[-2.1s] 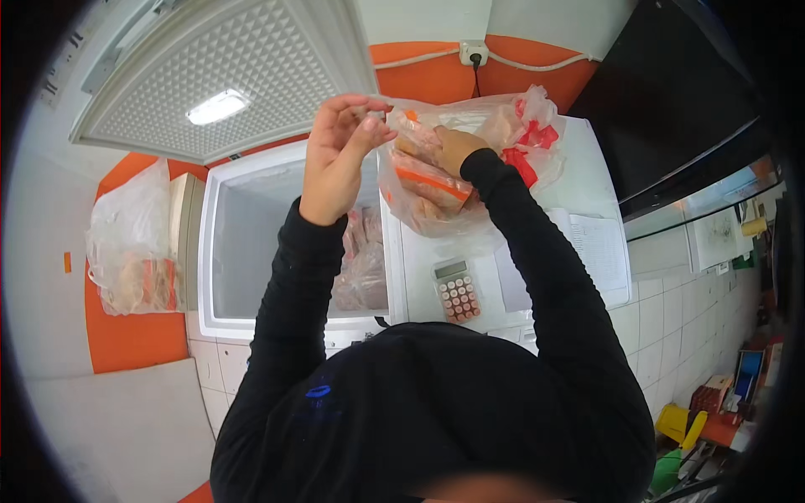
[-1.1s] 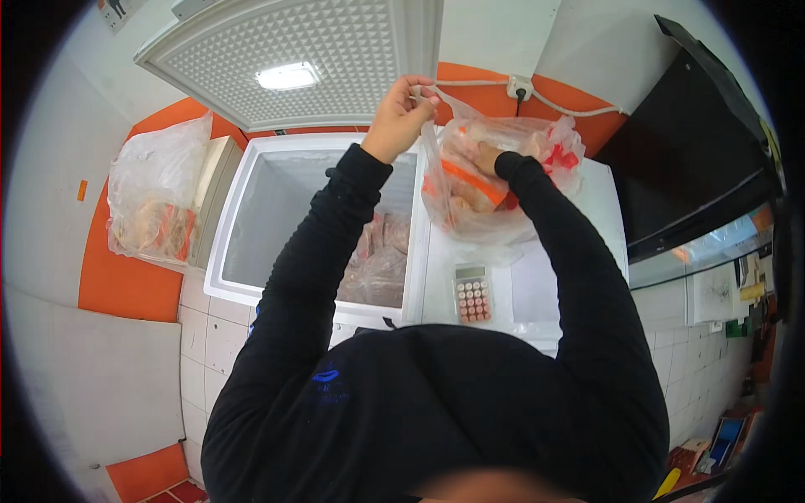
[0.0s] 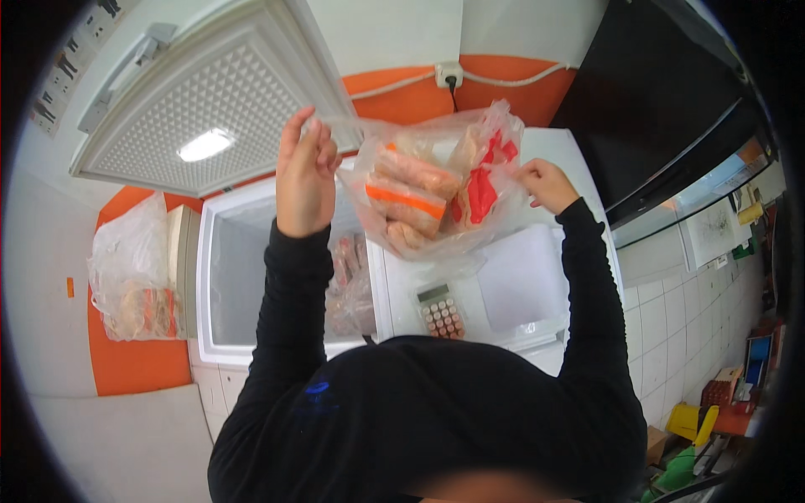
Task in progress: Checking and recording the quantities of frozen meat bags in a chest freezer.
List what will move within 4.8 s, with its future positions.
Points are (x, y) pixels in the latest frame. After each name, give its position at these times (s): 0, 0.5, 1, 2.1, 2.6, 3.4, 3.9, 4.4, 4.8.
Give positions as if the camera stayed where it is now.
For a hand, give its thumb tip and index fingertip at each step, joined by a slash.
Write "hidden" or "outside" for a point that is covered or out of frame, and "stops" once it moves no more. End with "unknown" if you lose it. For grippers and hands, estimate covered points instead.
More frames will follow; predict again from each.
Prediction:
clear plastic bag of orange and red meat packs: (434, 184) (426, 196) (419, 196) (383, 173) (417, 187) (411, 183) (404, 181) (402, 184) (408, 190)
left hand: (314, 128)/(317, 112) (289, 157)/(294, 129) (267, 209)/(270, 167) (179, 86)/(209, 48) (322, 224)/(274, 159) (345, 248)/(349, 240) (331, 236)/(325, 217) (323, 233)/(315, 208) (336, 230)/(331, 223)
right hand: (513, 172)/(521, 182) (566, 122)/(558, 133) (539, 177)/(531, 180) outside/(551, 13) (545, 93)/(548, 109) (389, 265)/(391, 236) (374, 206)/(385, 174) (414, 180)/(419, 146) (505, 200)/(520, 179)

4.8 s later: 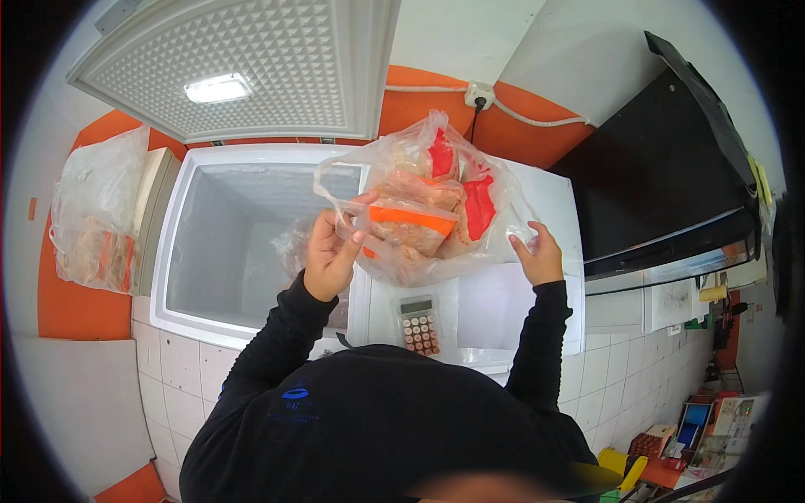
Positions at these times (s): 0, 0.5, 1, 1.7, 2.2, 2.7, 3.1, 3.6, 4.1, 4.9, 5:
clear plastic bag of orange and red meat packs: (434, 206) (436, 208) (444, 208) (445, 220) (438, 220) (426, 223) (426, 219) (425, 226) (422, 224) (427, 216) (427, 217)
left hand: (360, 232)/(356, 223) (355, 266)/(334, 188) (366, 174)/(379, 185) (429, 162)/(437, 166) (418, 152)/(425, 172) (447, 175)/(449, 164) (432, 177)/(431, 160) (416, 170)/(412, 148) (425, 167)/(435, 159) (405, 143)/(411, 140) (404, 149)/(409, 146)
right hand: (514, 238)/(531, 221) (521, 200)/(533, 187) (521, 188)/(543, 163) (456, 160)/(464, 137) (434, 178)/(436, 138) (445, 142)/(427, 144) (425, 176)/(419, 178) (440, 174)/(432, 175) (448, 175)/(459, 169) (487, 167)/(484, 173) (492, 158)/(486, 163)

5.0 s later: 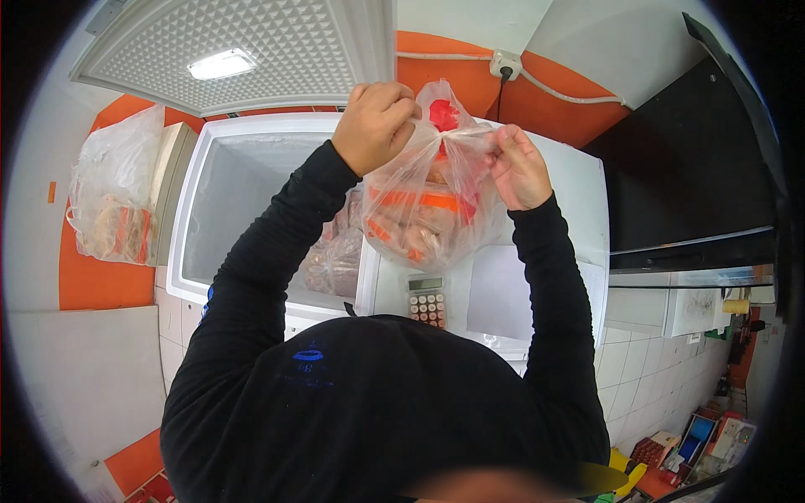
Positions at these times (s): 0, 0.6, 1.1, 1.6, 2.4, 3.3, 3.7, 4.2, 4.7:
left hand: (406, 117)/(411, 115) (363, 135)/(363, 128) (372, 139)/(377, 136) (387, 169)/(389, 162) (395, 159)/(405, 154) (444, 181)/(442, 178) (424, 178)/(428, 156) (426, 171)/(427, 166) (436, 165)/(438, 160)
right hand: (506, 131)/(500, 135) (532, 214)/(526, 212) (528, 281)/(506, 270) (485, 209)/(506, 190) (467, 205)/(475, 200) (428, 176)/(420, 167) (437, 163)/(428, 158) (438, 160)/(436, 154) (430, 166)/(433, 153)

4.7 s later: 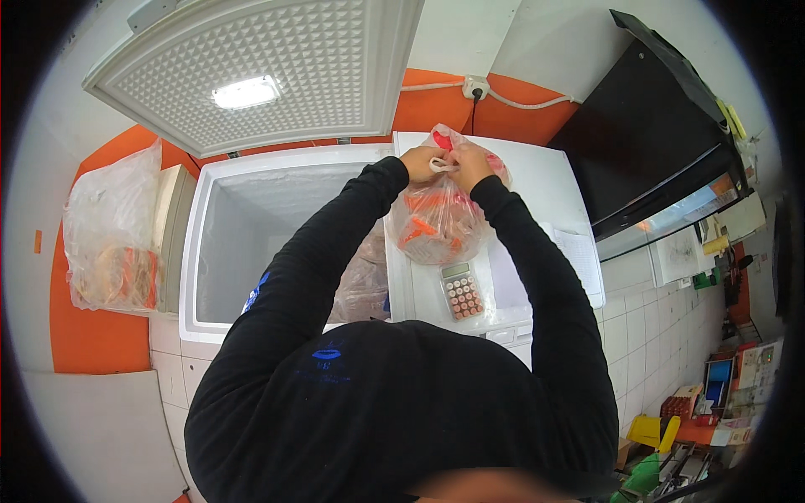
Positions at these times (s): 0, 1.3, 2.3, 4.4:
clear plastic bag of orange and red meat packs: (443, 201) (447, 199) (438, 202) (269, 247)
left hand: (448, 170)/(447, 167) (440, 159)/(436, 160) (276, 289)/(265, 280) (206, 293)/(204, 275)
right hand: (445, 170)/(446, 160) (451, 164)/(458, 178) (441, 174)/(446, 160) (283, 286)/(283, 282)

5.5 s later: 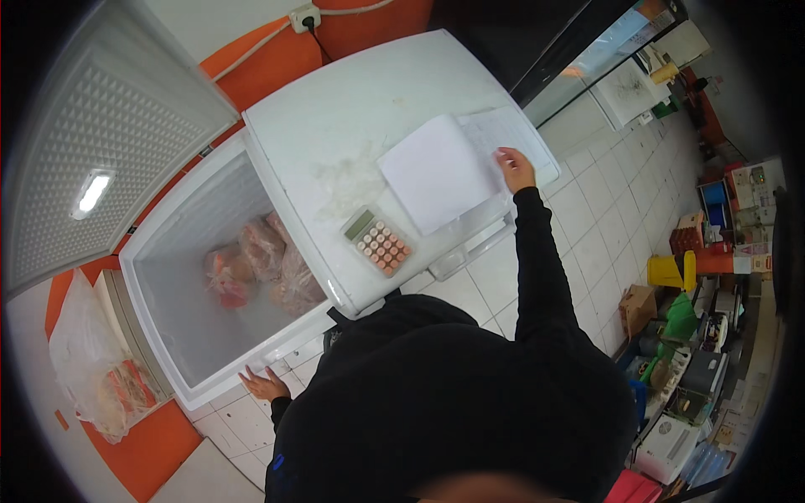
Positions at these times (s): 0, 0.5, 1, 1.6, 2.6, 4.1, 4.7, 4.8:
pad of white record sheets: (463, 167) (481, 151) (495, 148) (484, 151) stops
dark green pencil: hidden hidden (562, 181) hidden (501, 257) (537, 221) (527, 151) (520, 147)
left hand: (264, 365)/(243, 366) (282, 364)/(262, 363) (269, 359)/(248, 361) (304, 334)/(274, 329) (547, 177)/(548, 162) (524, 187)/(523, 178) (508, 187)/(498, 176) (513, 187)/(500, 176)
right hand: (493, 165)/(499, 150) (519, 156)/(542, 144) (511, 157)/(533, 136) (501, 284)/(502, 292) (491, 260)/(495, 258) (531, 220)/(520, 211) (514, 134)/(502, 153) (506, 132)/(496, 148)

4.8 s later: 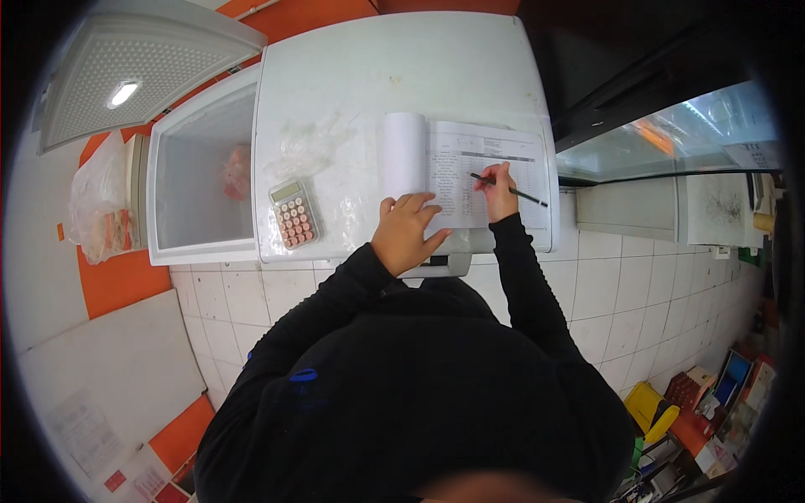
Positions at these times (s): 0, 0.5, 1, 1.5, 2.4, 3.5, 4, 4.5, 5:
dark green pencil: (509, 190) (504, 189) (493, 190) (492, 188) (491, 188) (497, 177) hidden hidden hidden
left hand: (446, 233)/(439, 212) (468, 224)/(462, 188) (468, 224)/(462, 189) (468, 222)/(462, 189) (466, 223)/(460, 189) (299, 359)/(299, 358) (273, 353)/(278, 354) (168, 253)/(161, 247) (168, 253)/(171, 249)
right hand: (502, 163)/(482, 176) (471, 177)/(476, 177) (461, 178)/(469, 180) (461, 178)/(469, 179) (461, 177)/(469, 179) (464, 148)/(479, 126) (217, 176)/(213, 161) (277, 195)/(283, 194) (293, 218)/(296, 216)

